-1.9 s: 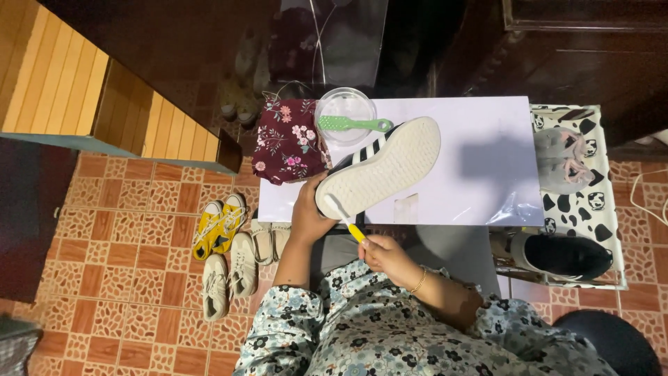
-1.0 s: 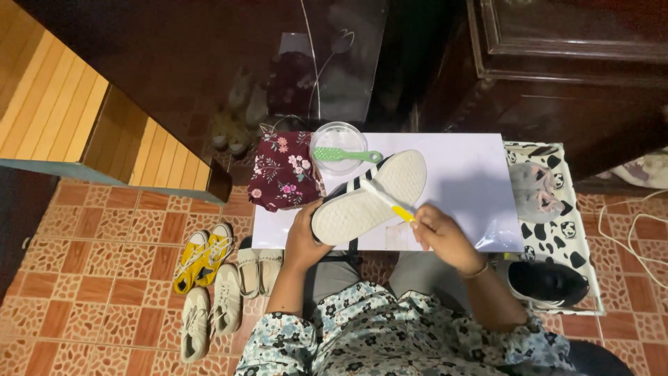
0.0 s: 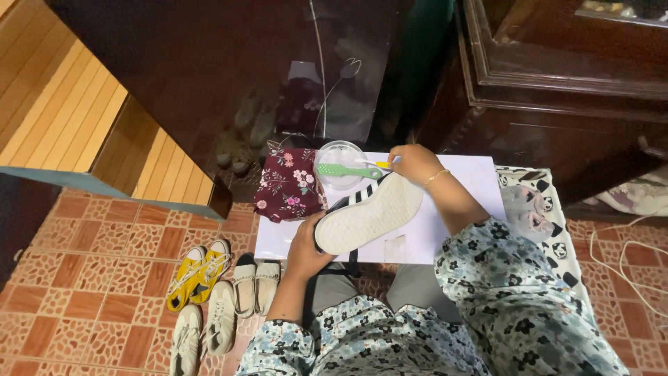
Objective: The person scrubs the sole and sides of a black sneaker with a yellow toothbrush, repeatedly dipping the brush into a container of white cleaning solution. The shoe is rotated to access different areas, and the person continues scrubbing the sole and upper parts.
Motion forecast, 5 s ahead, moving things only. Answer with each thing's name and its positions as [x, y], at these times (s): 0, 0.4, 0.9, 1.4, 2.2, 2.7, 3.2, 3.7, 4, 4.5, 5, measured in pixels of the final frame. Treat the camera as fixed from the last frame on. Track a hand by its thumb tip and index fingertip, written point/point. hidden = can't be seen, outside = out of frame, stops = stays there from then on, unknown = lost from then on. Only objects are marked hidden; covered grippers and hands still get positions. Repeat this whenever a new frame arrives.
yellow and white toothbrush: [381, 164] [379, 159] [365, 263] [356, 265] [355, 261] [355, 256] [343, 269] [351, 260] [384, 240] [368, 244] [358, 268]
right hand: [392, 166]/[389, 165] [388, 157]/[387, 159] [381, 273]/[378, 266] [367, 280]/[356, 278] [362, 275]/[351, 273] [359, 270]/[345, 274] [355, 279]/[344, 289] [361, 270]/[350, 280] [385, 255]/[372, 262] [371, 258]/[359, 268] [367, 278]/[360, 291]

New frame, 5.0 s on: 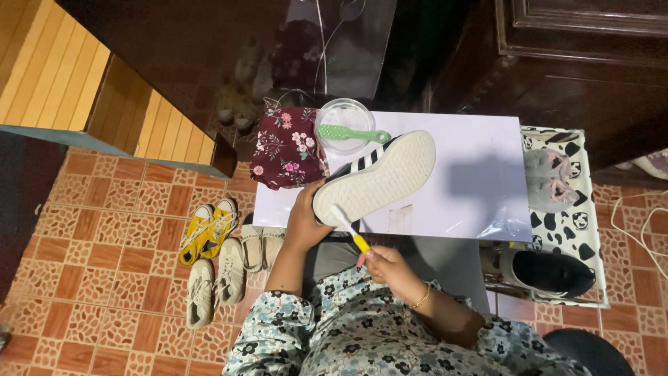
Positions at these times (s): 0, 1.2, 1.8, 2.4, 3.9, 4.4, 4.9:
black sneaker with white stripes: [375, 179] [375, 181] [380, 184] [371, 195] stops
yellow and white toothbrush: [358, 239] [376, 240] [376, 240] [413, 212] [443, 186] stops
left hand: [339, 220]/[323, 184] [340, 224]/[324, 184] [339, 229]/[331, 191] [332, 240]/[318, 193] stops
right hand: [367, 250]/[359, 262] [384, 249]/[375, 261] [388, 252]/[381, 252] [418, 226]/[409, 218] [438, 202]/[433, 179] [442, 200]/[440, 177] [440, 205]/[438, 184]

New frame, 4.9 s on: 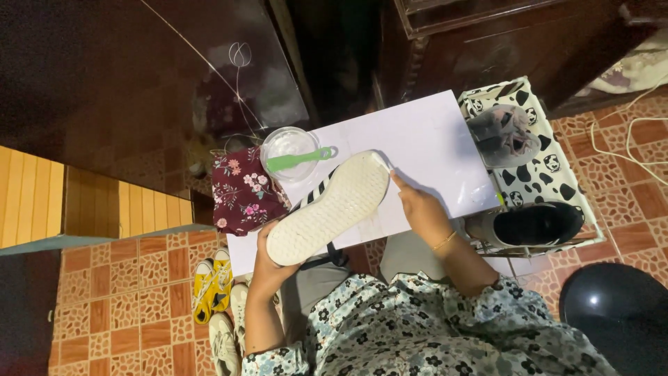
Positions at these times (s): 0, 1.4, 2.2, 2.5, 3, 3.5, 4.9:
black sneaker with white stripes: [329, 207] [329, 207] [347, 193] stops
yellow and white toothbrush: [398, 180] [408, 197] [378, 222] [370, 228] [333, 245] [333, 249] [402, 213]
left hand: [306, 263]/[278, 222] [307, 262]/[278, 222] [331, 248]/[300, 208] stops
right hand: [401, 197]/[392, 178] [411, 216]/[401, 195] [391, 237]/[377, 219] [380, 243]/[366, 225] [348, 254]/[329, 238] [352, 260]/[331, 245] [406, 228]/[397, 207]

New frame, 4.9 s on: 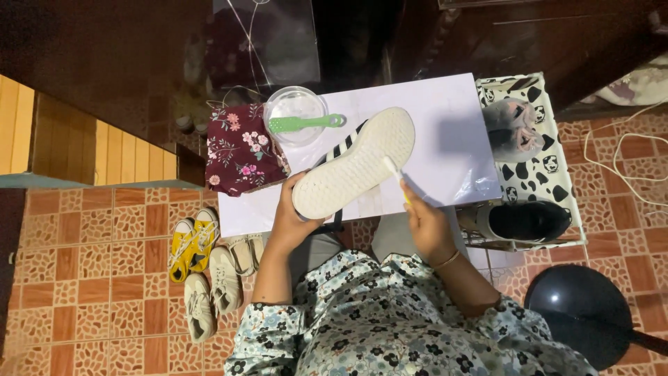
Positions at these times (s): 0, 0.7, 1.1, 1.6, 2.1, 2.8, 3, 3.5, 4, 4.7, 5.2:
black sneaker with white stripes: [354, 165] [354, 163] [357, 168] [361, 172] [358, 173] [346, 166] [345, 165] [342, 169] [340, 170] [332, 173] [341, 164]
yellow and white toothbrush: [405, 192] [386, 212] [381, 209] [380, 195] [390, 187] [397, 180] [418, 145] [416, 152] [411, 110] [349, 98] [364, 212]
left hand: [330, 218]/[303, 174] [329, 216]/[302, 171] [329, 220]/[309, 181] [331, 223]/[317, 194] [336, 229]/[317, 195] [324, 219]/[314, 189] [323, 220]/[309, 193] stops
right hand: [406, 208]/[401, 186] [393, 225]/[386, 206] [392, 221]/[379, 198] [391, 207]/[379, 188] [398, 206]/[387, 184] [408, 198]/[396, 178] [421, 170]/[412, 145] [427, 170]/[413, 149] [414, 124]/[417, 113] [362, 114]/[350, 97] [375, 226]/[367, 207]

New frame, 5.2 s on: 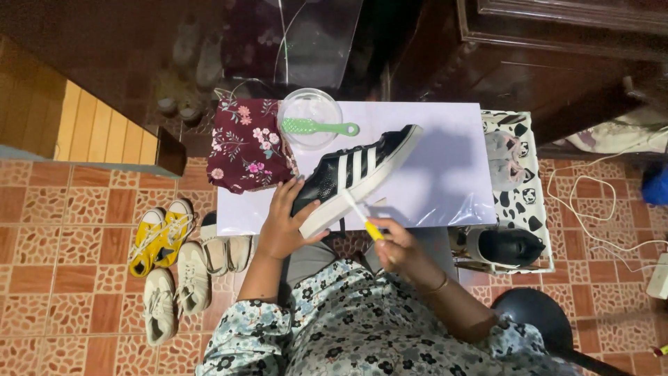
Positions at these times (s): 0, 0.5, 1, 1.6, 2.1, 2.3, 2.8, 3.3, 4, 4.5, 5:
black sneaker with white stripes: [356, 175] [357, 175] [358, 175] [356, 175] [356, 176] [357, 175] [357, 177] [358, 176] [357, 176] [370, 169] [380, 178]
yellow and white toothbrush: [369, 226] [361, 241] [355, 247] [356, 239] [367, 227] [345, 251] [397, 207] [407, 194] [437, 167] [443, 188] [504, 209]
left hand: [330, 228]/[321, 199] [331, 229]/[319, 194] [331, 228]/[318, 195] [330, 229]/[318, 194] [330, 229]/[319, 194] [330, 228]/[319, 194] [331, 230]/[319, 195] [330, 228]/[317, 195] [332, 232]/[317, 194] [402, 175]/[398, 135] [432, 177]/[439, 135]
right hand: [380, 241]/[372, 221] [372, 252]/[363, 233] [366, 259]/[356, 241] [366, 254]/[353, 234] [374, 245]/[363, 223] [358, 259]/[346, 240] [405, 222]/[399, 200] [418, 205]/[410, 184] [439, 174]/[434, 156] [448, 192]/[442, 176] [498, 221]/[507, 184]

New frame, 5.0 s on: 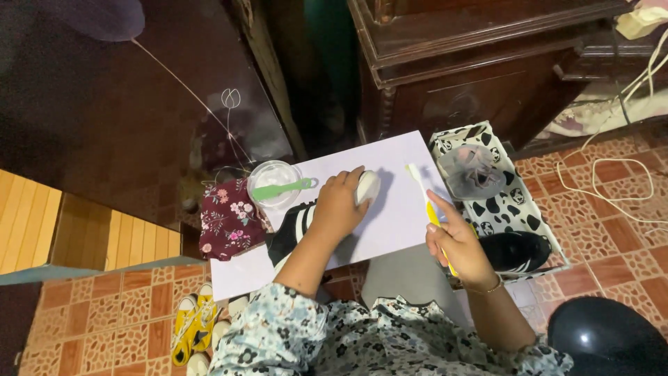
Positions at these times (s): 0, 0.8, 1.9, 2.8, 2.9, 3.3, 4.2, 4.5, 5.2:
black sneaker with white stripes: [322, 217] [323, 235] [288, 247] [334, 220] stops
yellow and white toothbrush: [432, 215] [377, 264] [356, 265] [343, 276] [354, 260] [353, 262] [377, 236] [389, 213] [358, 254]
left hand: [365, 204]/[360, 169] [332, 256]/[312, 228] [288, 279]/[271, 251] [302, 269]/[283, 256] [301, 269]/[283, 257] [304, 270]/[286, 257] [304, 269]/[287, 257] [303, 269]/[285, 257] [300, 270]/[282, 259]
right hand: [429, 227]/[429, 193] [390, 282]/[371, 246] [363, 284]/[350, 252] [360, 292]/[343, 270] [368, 278]/[353, 256] [366, 277]/[350, 255] [382, 252]/[374, 231] [390, 230]/[383, 209] [370, 267]/[357, 245]

